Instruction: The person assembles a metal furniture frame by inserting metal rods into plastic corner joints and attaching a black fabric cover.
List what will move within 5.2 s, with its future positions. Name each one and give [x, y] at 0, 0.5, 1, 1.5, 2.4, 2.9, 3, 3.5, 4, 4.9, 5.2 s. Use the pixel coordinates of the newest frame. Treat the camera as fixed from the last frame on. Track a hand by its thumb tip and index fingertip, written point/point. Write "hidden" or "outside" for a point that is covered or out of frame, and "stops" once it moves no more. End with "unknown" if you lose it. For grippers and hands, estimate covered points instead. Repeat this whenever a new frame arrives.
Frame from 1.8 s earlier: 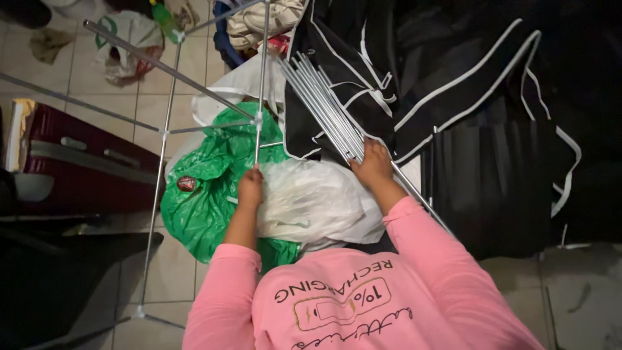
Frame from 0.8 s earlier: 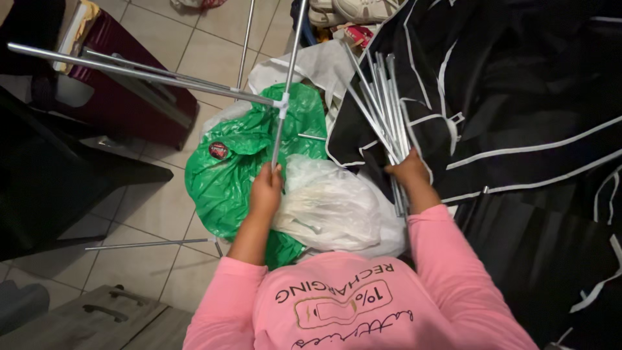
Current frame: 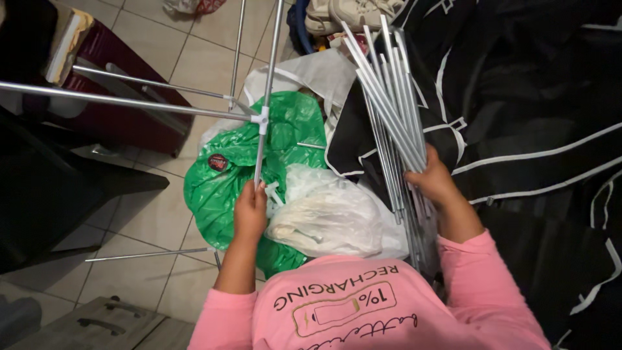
metal rod frame with white joints: [233, 116] [167, 115] [111, 132] [160, 125] [194, 114] [190, 114] [184, 119] [113, 124] [125, 119] [88, 109] [192, 33]
bundle of silver metal rods: [408, 136] [363, 101] [304, 114] [279, 120] [274, 135] stops
bundle of silver metal rods: [398, 190] [398, 190] [398, 190] [398, 190] [398, 190] [379, 129] [383, 123] [296, 109] [259, 117] [251, 126] [251, 126]
left hand: [263, 186]/[262, 191] [224, 184]/[228, 190] [187, 192]/[195, 196] [219, 186]/[224, 189] [235, 178]/[237, 184] [233, 180]/[233, 182] [230, 184]/[231, 189] [185, 189]/[191, 196] [186, 188]/[188, 190] [165, 190]/[165, 198] [220, 111]/[213, 105]
right hand: [407, 175]/[420, 145] [394, 124]/[376, 90] [329, 114]/[300, 109] [287, 115]/[276, 117] [368, 111]/[382, 102] [373, 145]/[389, 127] [382, 141]/[399, 120] [306, 127]/[289, 117] [261, 127]/[249, 128] [296, 175]/[289, 151] [275, 241]/[260, 199]

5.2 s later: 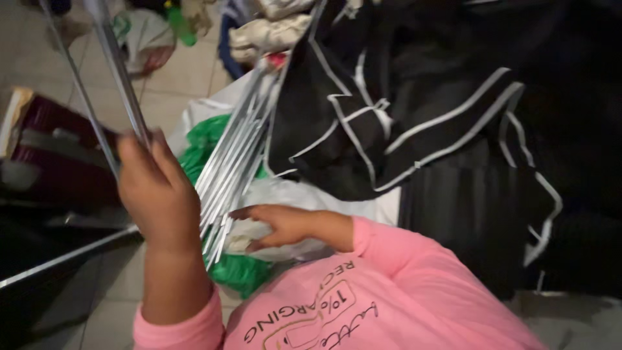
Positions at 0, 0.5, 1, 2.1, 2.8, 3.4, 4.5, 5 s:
metal rod frame with white joints: [112, 73] [213, 77] [261, 79] [274, 216] [252, 220] [254, 214] [472, 227] [491, 226]
left hand: [158, 139]/[150, 135] [330, 19]/[322, 18] [416, 69]/[402, 42] [194, 202]/[186, 187] [149, 196]/[161, 165] [145, 178]/[165, 154] [355, 125]/[349, 121] [373, 112]/[383, 84]
right hand: [252, 252]/[231, 214] [274, 243]/[264, 219] [337, 186]/[335, 181] [356, 186]/[359, 174] [340, 197]/[344, 188] [339, 218]/[339, 220] [573, 278]/[565, 275] [603, 267]/[595, 263]

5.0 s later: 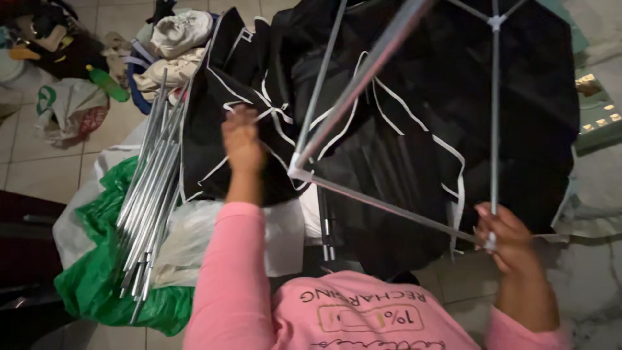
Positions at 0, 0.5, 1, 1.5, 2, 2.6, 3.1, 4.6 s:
metal rod frame with white joints: [389, 207] [404, 204] [384, 206] [351, 239] [336, 255] [303, 264] [296, 245] [302, 234]
black fabric cover with white trim: [374, 102] [368, 101] [371, 124] [366, 142] [359, 139] [357, 142] [351, 138] [343, 138]
left hand: [255, 138]/[251, 111] [225, 170]/[229, 159] [292, 278]/[298, 260] [233, 208]/[218, 191] [225, 167]/[231, 165] [197, 210]/[172, 195] [177, 213]/[168, 198] [192, 237]/[188, 221]
right hand: [483, 212]/[479, 211] [497, 219]/[489, 215] [467, 205]/[462, 204] [437, 238]/[432, 231] [421, 256]/[420, 249] [366, 233]/[365, 228] [356, 217]/[358, 208] [355, 205]/[359, 194]

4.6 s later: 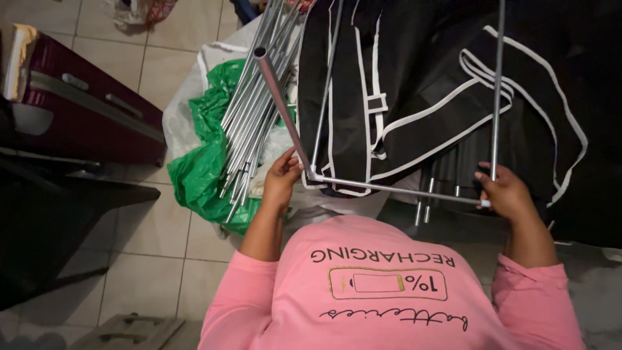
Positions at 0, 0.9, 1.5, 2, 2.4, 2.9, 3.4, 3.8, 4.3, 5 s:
metal rod frame with white joints: [398, 191] [391, 201] [382, 188] [346, 193] [317, 185] [346, 186] [426, 178] [442, 190] [440, 199] [444, 197]
black fabric cover with white trim: [452, 97] [491, 91] [491, 91] [491, 91] [507, 86] [617, 20] outside outside outside [598, 122]
left hand: [301, 168]/[296, 149] [305, 154]/[305, 149] [302, 181]/[275, 139] [258, 196]/[255, 181] [234, 230]/[226, 215] [268, 223]/[252, 198] [341, 183]/[331, 164] [363, 176]/[355, 153] [370, 185]/[359, 166] [373, 171]/[363, 152]
right hand: [477, 178]/[479, 166] [472, 186]/[471, 176] [473, 168]/[469, 156] [533, 177]/[484, 136] [398, 158]/[387, 141] outside outside [597, 217]/[591, 204] outside outside

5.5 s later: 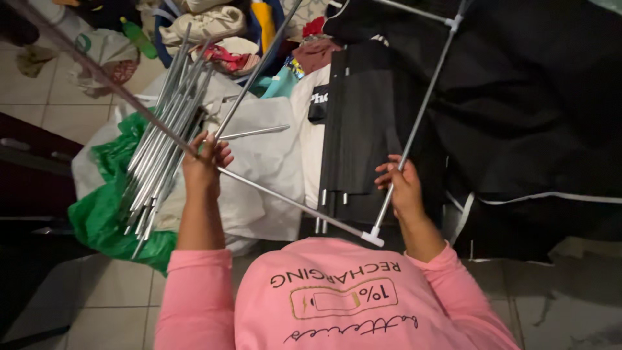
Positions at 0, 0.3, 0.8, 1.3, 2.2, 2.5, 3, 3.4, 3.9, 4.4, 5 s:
metal rod frame with white joints: [292, 202] [257, 195] [238, 195] [238, 195] [238, 195] [238, 195] [241, 195] [224, 193] [224, 193] [227, 191] [221, 192]
left hand: [211, 138]/[207, 132] [224, 153]/[209, 148] [241, 171]/[225, 152] [295, 203]/[299, 173] [201, 168]/[198, 148] [156, 180]/[149, 163] [172, 191]/[177, 182] [184, 193]/[193, 189] [187, 193]/[197, 190] [194, 192]/[204, 189] [205, 193]/[216, 194]
right hand: [391, 166]/[390, 157] [350, 175]/[351, 167] [314, 185]/[329, 164] [267, 202]/[272, 182] [265, 194]/[273, 183] [277, 191]/[280, 181] [315, 175]/[339, 163] [308, 181]/[334, 164] [310, 196]/[322, 188] [282, 210]/[286, 209] [275, 212]/[276, 213]

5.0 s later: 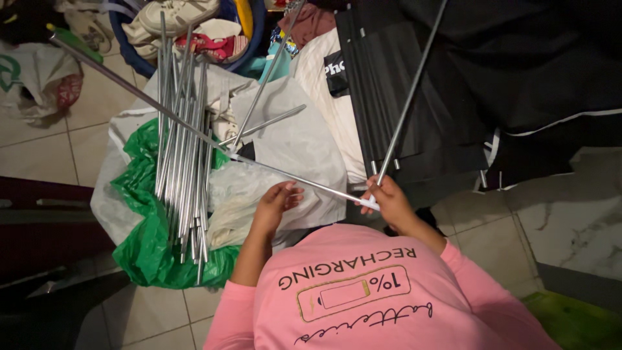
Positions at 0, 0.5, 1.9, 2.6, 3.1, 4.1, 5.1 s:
metal rod frame with white joints: [303, 181] [293, 181] [227, 144] [226, 139] [233, 135] [245, 161] [251, 165]
white plastic bag: [248, 202] [248, 202] [248, 202] [248, 202] [248, 202] [248, 202] [265, 197]
left hand: [287, 186]/[293, 185] [289, 180]/[293, 179] [263, 158]/[249, 148] [264, 161]/[249, 146] [256, 149]/[248, 134] [261, 184]/[244, 175] [228, 204]/[210, 194]
right hand: [371, 182]/[368, 184] [365, 189]/[361, 187] [334, 186]/[331, 186] [312, 194]/[313, 174] [309, 198]/[318, 193] [304, 194]/[312, 189] [307, 198]/[315, 193]

